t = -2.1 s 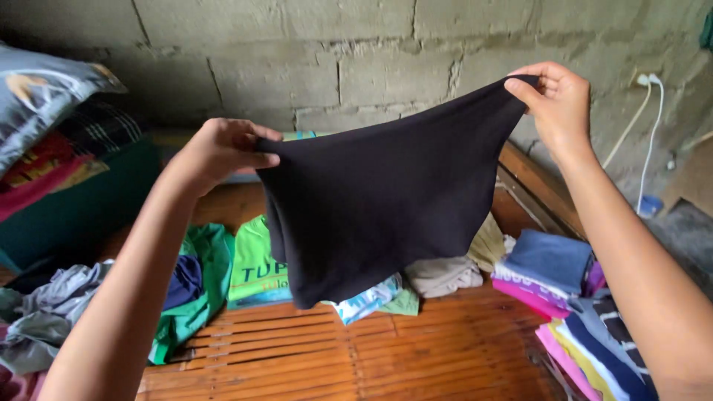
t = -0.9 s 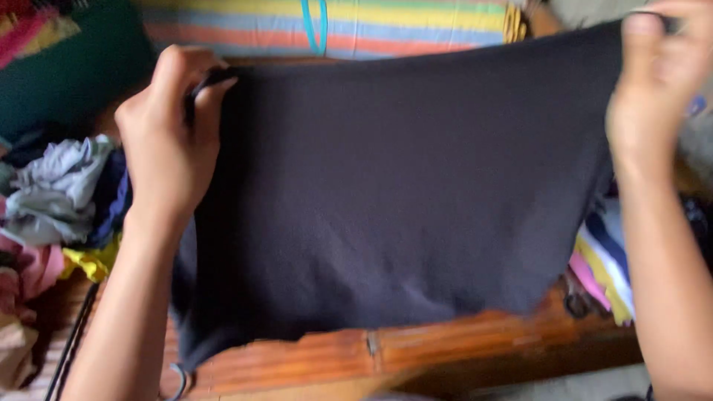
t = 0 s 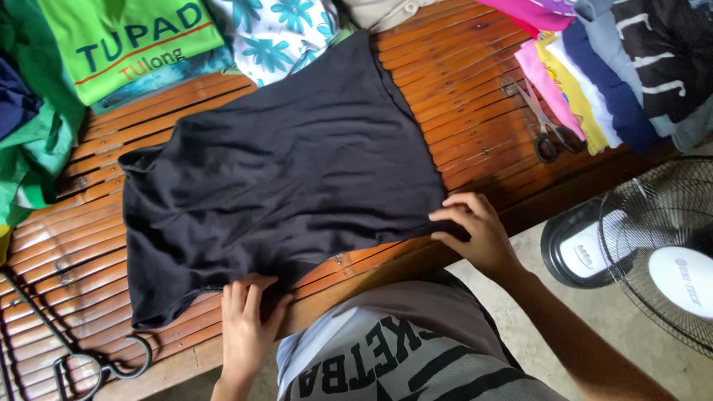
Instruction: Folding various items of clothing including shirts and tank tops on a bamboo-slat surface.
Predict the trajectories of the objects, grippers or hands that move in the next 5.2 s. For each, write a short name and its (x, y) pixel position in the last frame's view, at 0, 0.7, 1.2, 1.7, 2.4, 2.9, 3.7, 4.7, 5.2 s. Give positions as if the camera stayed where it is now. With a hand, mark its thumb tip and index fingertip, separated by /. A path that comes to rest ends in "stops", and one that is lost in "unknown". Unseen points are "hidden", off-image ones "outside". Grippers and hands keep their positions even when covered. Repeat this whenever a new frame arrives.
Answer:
black tank top: (290, 184) (301, 195) (292, 199) (289, 212) (288, 205) (257, 102) (258, 98) (326, 220) (330, 217)
left hand: (286, 297)/(273, 281) (235, 281)/(237, 274) (241, 250)/(236, 244) (269, 313)/(254, 286) (247, 307)/(240, 300) outside outside (246, 296)/(280, 245) (243, 301)/(277, 248)
right hand: (434, 237)/(437, 217) (451, 186)/(450, 181) (434, 170)/(438, 162) (466, 233)/(463, 226) (467, 210)/(470, 204) outside outside (481, 204)/(488, 202) (480, 207)/(486, 203)

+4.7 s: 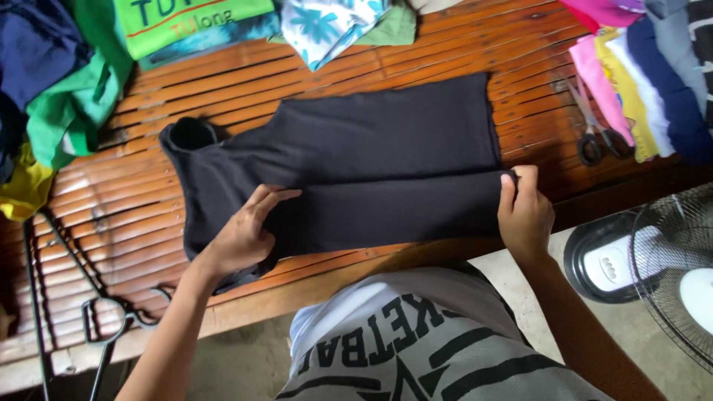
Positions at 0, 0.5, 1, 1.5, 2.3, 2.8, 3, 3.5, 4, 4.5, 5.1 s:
black tank top: (345, 173) (350, 170) (339, 169) (341, 166) (328, 186) (334, 168) (329, 188) (334, 186) (398, 171) (357, 166) (397, 174)
left hand: (260, 236)/(297, 191) (256, 240)/(295, 194) (251, 245)/(285, 194) (244, 245)/(281, 192) (301, 204)/(283, 147) (270, 108)/(257, 95) (269, 156)/(264, 139) (315, 227)/(302, 163) (315, 241)/(282, 175) (322, 270)/(306, 240) (305, 264)/(316, 236)
right hand: (506, 176)/(513, 175) (504, 179)/(510, 175) (498, 182)/(506, 178) (500, 177)/(507, 174) (421, 147)/(426, 115) (455, 57)/(461, 50) (488, 102)/(491, 98) (457, 150)/(493, 133) (511, 121)/(532, 82) (394, 131)/(403, 102) (422, 161)/(427, 114)

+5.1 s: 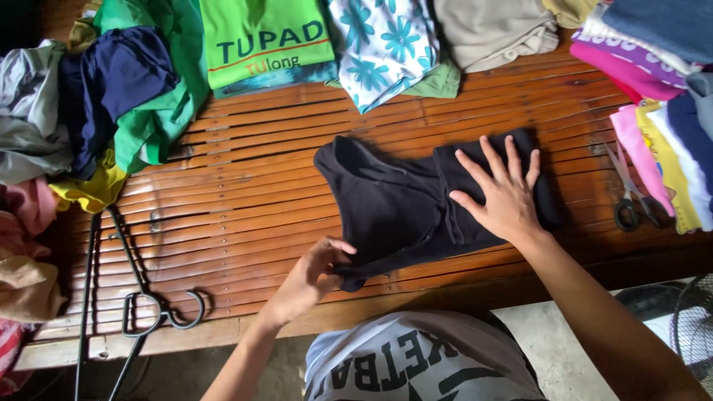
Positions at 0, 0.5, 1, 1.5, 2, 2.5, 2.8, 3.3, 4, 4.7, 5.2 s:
black tank top: (429, 206) (429, 211) (441, 220) (439, 220) (441, 212) (437, 210) (422, 215) (379, 221) (437, 217) (653, 15) (699, 15)
left hand: (336, 281)/(349, 256) (326, 276)/(335, 254) (316, 193)/(322, 185) (364, 272)/(337, 193) (353, 275)/(341, 199) (337, 274)/(320, 196) (340, 272)/(318, 200) (339, 270)/(315, 201) (375, 258)/(357, 185) (434, 222)/(435, 147) (396, 218)/(383, 151)
right hand: (453, 196)/(460, 154) (429, 197)/(445, 153) (441, 202)/(453, 159) (462, 198)/(454, 154) (465, 188)/(464, 154) (517, 175)/(557, 140) (474, 176)/(488, 142) (410, 199)/(439, 165) (462, 205)/(456, 179) (597, 55)/(583, 27) (464, 123)/(454, 99)

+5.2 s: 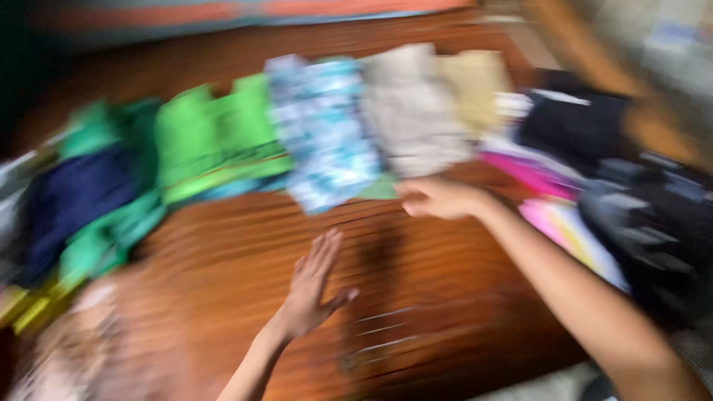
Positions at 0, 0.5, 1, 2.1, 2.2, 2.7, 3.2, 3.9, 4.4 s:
navy blue shirt: (78, 200) (78, 200) (78, 200) (78, 200) (78, 200) (78, 200) outside (306, 244) (339, 276)
left hand: (353, 293)/(336, 234) (156, 335)/(80, 305) outside outside outside outside outside (107, 273)/(115, 239) (193, 237)/(178, 214)
right hand: (406, 206)/(397, 187) (174, 282)/(143, 272) outside outside outside outside outside (467, 148)/(465, 149) (475, 213)/(480, 197)

